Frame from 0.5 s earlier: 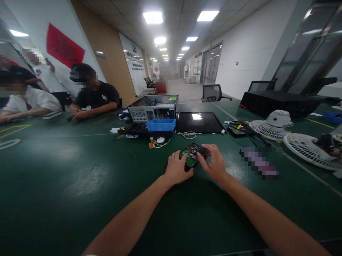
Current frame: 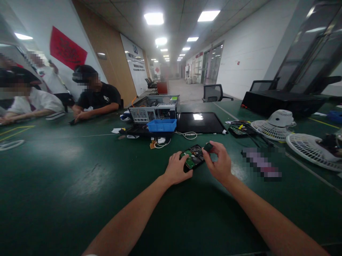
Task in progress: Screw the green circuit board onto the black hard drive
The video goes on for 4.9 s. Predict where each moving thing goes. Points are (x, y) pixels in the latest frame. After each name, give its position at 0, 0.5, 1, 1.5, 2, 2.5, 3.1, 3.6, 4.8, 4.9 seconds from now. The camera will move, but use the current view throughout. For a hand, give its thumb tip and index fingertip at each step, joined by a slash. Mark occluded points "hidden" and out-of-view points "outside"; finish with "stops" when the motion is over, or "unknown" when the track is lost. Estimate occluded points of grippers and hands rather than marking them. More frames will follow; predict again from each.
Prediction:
black hard drive with green circuit board: (193, 157) (200, 166) stops
left hand: (192, 171)/(188, 155) (192, 181)/(195, 161) (191, 180)/(196, 161) (193, 181)/(196, 161) (192, 168)/(195, 161) stops

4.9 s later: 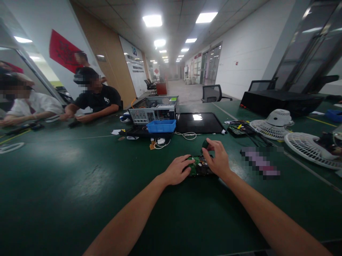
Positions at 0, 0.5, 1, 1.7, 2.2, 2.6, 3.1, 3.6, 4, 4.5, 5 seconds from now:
left hand: (190, 169)/(195, 161) (190, 169)/(195, 161) (190, 169)/(195, 161) (190, 169)/(195, 161) (190, 169)/(195, 161) (190, 169)/(194, 161) (190, 169)/(191, 155) stops

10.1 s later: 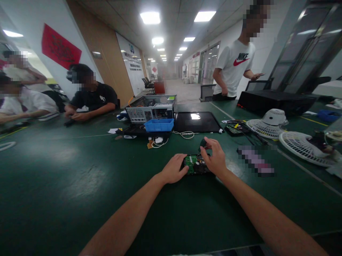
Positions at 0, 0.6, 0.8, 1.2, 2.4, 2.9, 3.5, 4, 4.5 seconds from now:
dark green-handled screwdriver: (203, 145) (204, 145) (204, 145) (204, 145) (218, 150) (215, 152) (215, 149) (215, 151) (215, 153)
left hand: (189, 167)/(189, 155) (189, 167)/(189, 155) (189, 167)/(189, 155) (189, 167)/(189, 155) (193, 184)/(190, 155) (166, 169)/(168, 158) (138, 159)/(138, 158) (132, 161)/(137, 158) (133, 159)/(138, 156)
right hand: (203, 148)/(205, 138) (203, 148)/(206, 138) (201, 148)/(206, 139) (203, 148)/(208, 137) (214, 150)/(215, 148) (208, 152)/(209, 154) (207, 151)/(209, 155) (208, 155)/(212, 157) (208, 157)/(212, 159)

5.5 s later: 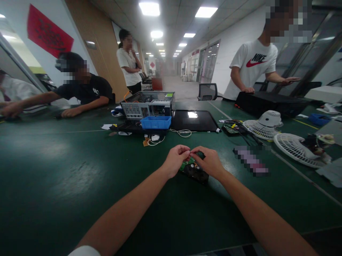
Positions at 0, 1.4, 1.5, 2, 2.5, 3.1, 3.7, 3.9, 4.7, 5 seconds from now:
dark green-handled screwdriver: (199, 154) (191, 153) (192, 153) (190, 155) (190, 157) (205, 153) (207, 152) (210, 146) (206, 142) (205, 143)
left hand: (192, 151)/(190, 150) (189, 177)/(187, 161) (189, 177)/(187, 161) (190, 176)/(187, 161) (189, 176)/(187, 162) (184, 168)/(185, 157) (200, 177)/(194, 160) (206, 181)/(196, 161) (197, 184)/(196, 162) (197, 183)/(195, 162)
right hand: (193, 154)/(191, 153) (189, 153)/(190, 153) (189, 153)/(190, 153) (188, 154)/(189, 155) (189, 158)/(190, 157) (204, 155)/(201, 156) (201, 156)/(201, 156) (205, 143)/(204, 139) (202, 142)/(203, 137) (201, 142)/(203, 137)

